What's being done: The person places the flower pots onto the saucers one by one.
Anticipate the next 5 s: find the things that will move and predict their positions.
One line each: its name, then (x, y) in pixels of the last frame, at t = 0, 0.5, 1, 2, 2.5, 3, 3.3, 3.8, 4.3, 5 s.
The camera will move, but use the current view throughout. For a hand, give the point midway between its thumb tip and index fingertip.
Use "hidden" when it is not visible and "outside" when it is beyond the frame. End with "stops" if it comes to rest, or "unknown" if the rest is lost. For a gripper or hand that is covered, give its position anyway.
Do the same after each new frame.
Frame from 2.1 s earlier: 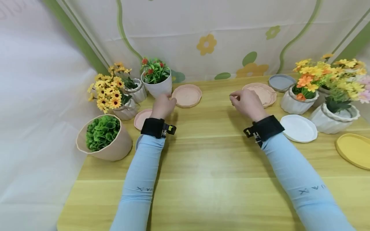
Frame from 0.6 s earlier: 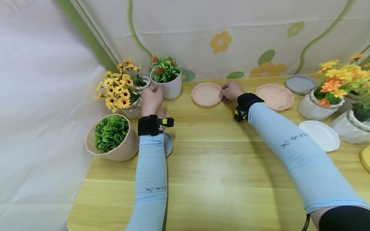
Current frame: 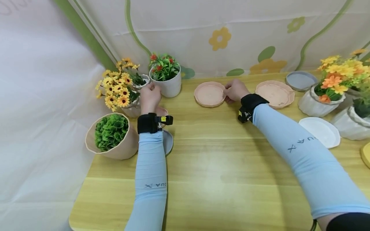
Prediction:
medium peach-pink saucer: (210, 94) (211, 94) (211, 95) (211, 96) (208, 99) (205, 101) stops
white pot with red flowers: (166, 78) (167, 77) (165, 76) (204, 75) (204, 78) stops
left hand: (156, 83) (153, 77) (154, 79) (191, 76) (191, 80) (192, 80) (193, 80) (192, 78) (192, 79) (186, 77)
right hand: (225, 91) (225, 90) (225, 89) (223, 90) (221, 90) (220, 89) (220, 89) (220, 90) (220, 90) (241, 84)

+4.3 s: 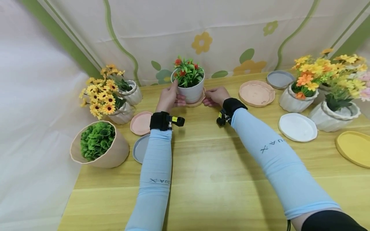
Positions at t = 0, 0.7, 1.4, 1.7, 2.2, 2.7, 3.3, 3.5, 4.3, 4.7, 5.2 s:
large peach saucer: (257, 93) (257, 93) (257, 96) (256, 95) (246, 90) (232, 91) (228, 92) stops
left hand: (177, 82) (171, 80) (180, 92) (206, 111) (212, 106) (214, 96) (216, 98) (217, 99) (216, 97) (202, 95) (147, 113)
right hand: (205, 92) (225, 85) (273, 99) (271, 101) (262, 94) (247, 90) stops

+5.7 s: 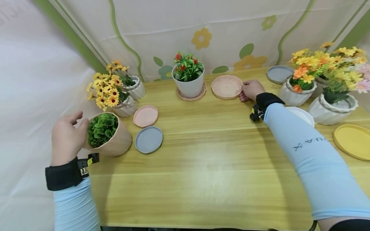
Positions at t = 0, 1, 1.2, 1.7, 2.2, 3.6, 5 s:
peach pot with green leaves: (106, 134) (107, 135) (109, 133) (113, 124) (154, 105) (232, 71) (231, 74)
left hand: (81, 114) (84, 140) (85, 137) (90, 125) (133, 103) (218, 68) (223, 74)

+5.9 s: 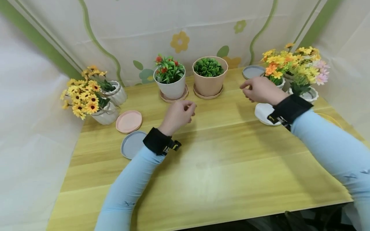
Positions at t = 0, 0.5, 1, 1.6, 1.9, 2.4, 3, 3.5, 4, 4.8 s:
white saucer: (267, 114) (267, 114) (267, 111) (233, 107) (200, 110) (177, 116) (176, 116) (175, 116) (168, 120) (168, 120)
left hand: (196, 106) (195, 120) (179, 116) (171, 112) (167, 111) (166, 115) stops
right hand: (243, 88) (289, 110) (283, 111) (246, 105) (213, 106) (189, 111) (188, 113) (207, 102) (286, 82) unknown

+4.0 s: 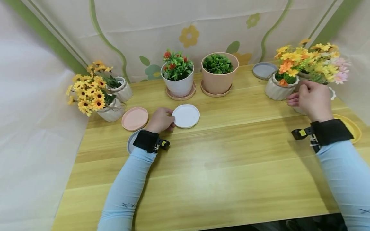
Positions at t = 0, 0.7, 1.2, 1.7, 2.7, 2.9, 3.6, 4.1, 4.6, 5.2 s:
ribbed white pot with orange and yellow flowers: (283, 78) (282, 77) (281, 77) (263, 81) (194, 98) (186, 101) (182, 104) stops

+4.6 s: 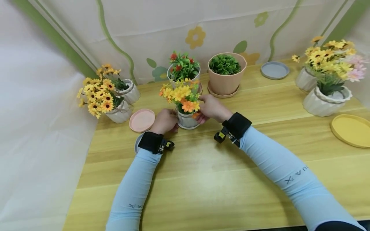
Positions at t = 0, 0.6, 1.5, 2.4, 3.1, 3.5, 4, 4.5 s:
blue-grey saucer: (275, 70) (275, 70) (274, 70) (268, 74) (260, 81) stops
left hand: (177, 117) (178, 117) (177, 119) (203, 138) (251, 96) (254, 89) (251, 85) unknown
right hand: (195, 103) (208, 96) (279, 76) (280, 75) (273, 79) (272, 81) (281, 67) unknown

